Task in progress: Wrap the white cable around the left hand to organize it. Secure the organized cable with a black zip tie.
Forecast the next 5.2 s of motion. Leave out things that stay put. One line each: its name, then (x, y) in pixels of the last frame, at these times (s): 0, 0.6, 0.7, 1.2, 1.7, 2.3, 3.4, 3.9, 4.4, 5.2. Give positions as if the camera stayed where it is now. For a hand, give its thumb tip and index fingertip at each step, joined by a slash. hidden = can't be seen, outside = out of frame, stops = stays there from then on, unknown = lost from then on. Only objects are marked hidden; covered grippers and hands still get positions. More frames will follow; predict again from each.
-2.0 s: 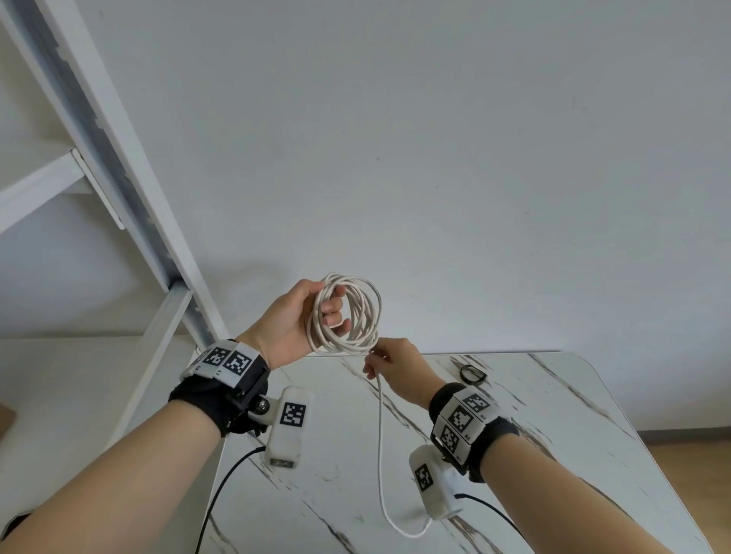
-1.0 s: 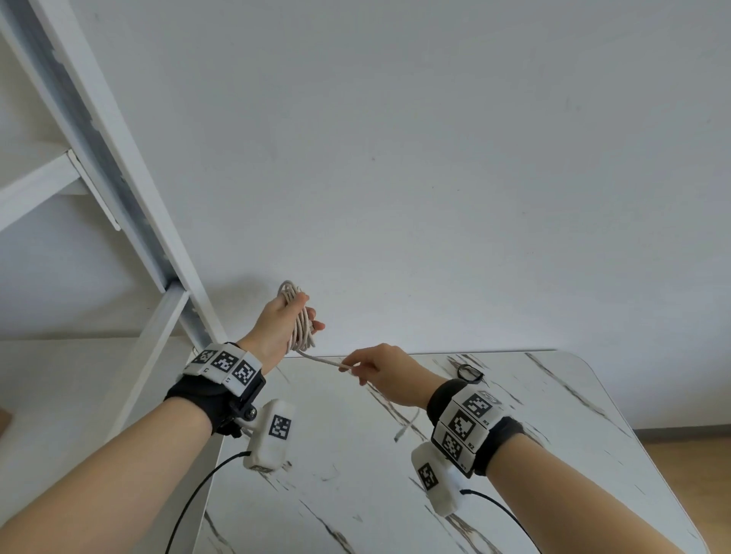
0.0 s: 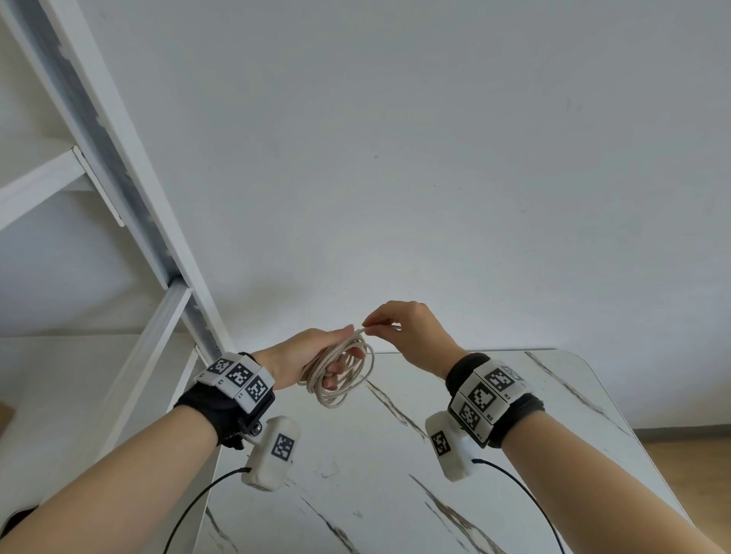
white coiled cable: (339, 369) (347, 352) (349, 351) (357, 332) (354, 328) (361, 352) (394, 379) (418, 380) (421, 373) (412, 374)
black cable tie strap: (469, 371) (469, 371) (469, 371) (469, 371) (469, 371) (469, 371) (469, 371) (469, 371) (469, 371) (462, 356)
left hand: (356, 323)/(363, 362) (343, 310)/(355, 337) (345, 309)/(355, 334) (347, 293)/(361, 314) (341, 290)/(349, 312) (351, 312)/(363, 336) (387, 351)/(394, 363) (410, 344)/(419, 353) (410, 348)/(424, 353) (401, 347)/(413, 355)
right hand: (368, 326)/(365, 325) (386, 327)/(379, 329) (384, 327)/(377, 328) (389, 336)/(377, 336) (376, 348)/(360, 336) (373, 345)/(374, 346) (406, 376)/(406, 379) (427, 382)/(431, 383) (477, 384)/(466, 372) (468, 361)/(465, 361)

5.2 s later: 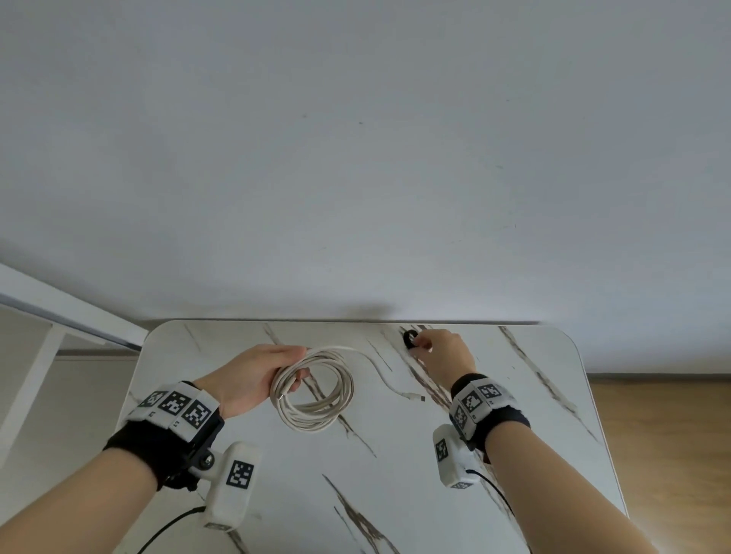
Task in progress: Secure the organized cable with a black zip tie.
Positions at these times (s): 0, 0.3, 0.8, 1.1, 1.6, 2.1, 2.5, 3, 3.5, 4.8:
white coiled cable: (313, 390) (308, 395) (284, 423) (262, 433) (257, 418) (267, 412) (267, 412) (263, 410) (256, 400) (275, 412)
black cable tie strap: (410, 339) (390, 319) (300, 361) (282, 365) (274, 362) (278, 376) (282, 373) (270, 370) (267, 360) (296, 371)
left hand: (306, 351)/(320, 362) (309, 353)/(320, 369) (292, 366)/(296, 390) (270, 372)/(268, 400) (270, 373)/(257, 370) (276, 367)/(276, 359) (274, 370)/(270, 392) (278, 363)/(265, 390) (267, 345)/(263, 344) (279, 374)/(291, 359)
right hand: (415, 348)/(413, 345) (388, 319)/(394, 318) (293, 369)/(303, 365) (274, 368)/(287, 367) (265, 357)/(277, 340) (277, 351)/(281, 358) (290, 355)/(282, 359) (256, 399)/(261, 377) (261, 401)/(259, 397) (290, 347)/(298, 358)

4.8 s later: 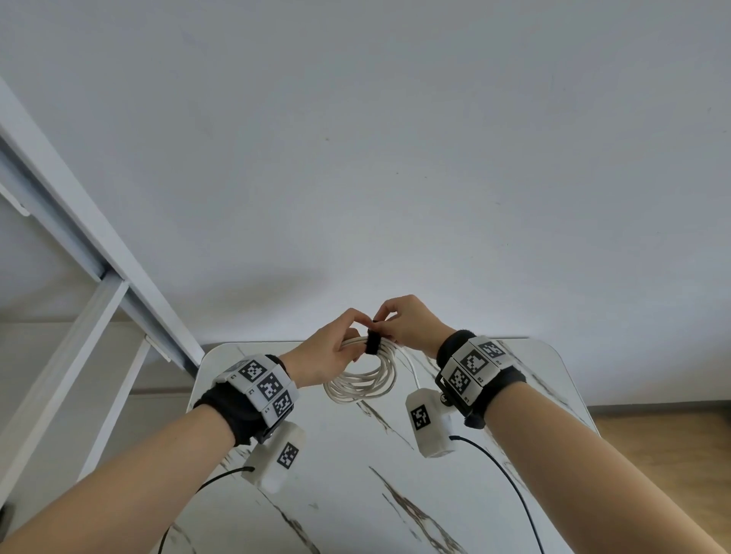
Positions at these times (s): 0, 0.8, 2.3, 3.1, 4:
white coiled cable: (361, 370) (355, 376) (362, 377) (344, 387) (349, 408)
black cable tie strap: (373, 342) (367, 347) (374, 341) (348, 358) (349, 385)
left hand: (365, 340)/(373, 329) (363, 341)/(369, 341) (352, 359)/(365, 339) (325, 374)/(329, 361) (325, 399)/(335, 395)
right hand: (367, 326)/(377, 329) (368, 323)/(368, 336) (366, 349)/(368, 346) (362, 387)/(371, 373) (364, 409)/(378, 400)

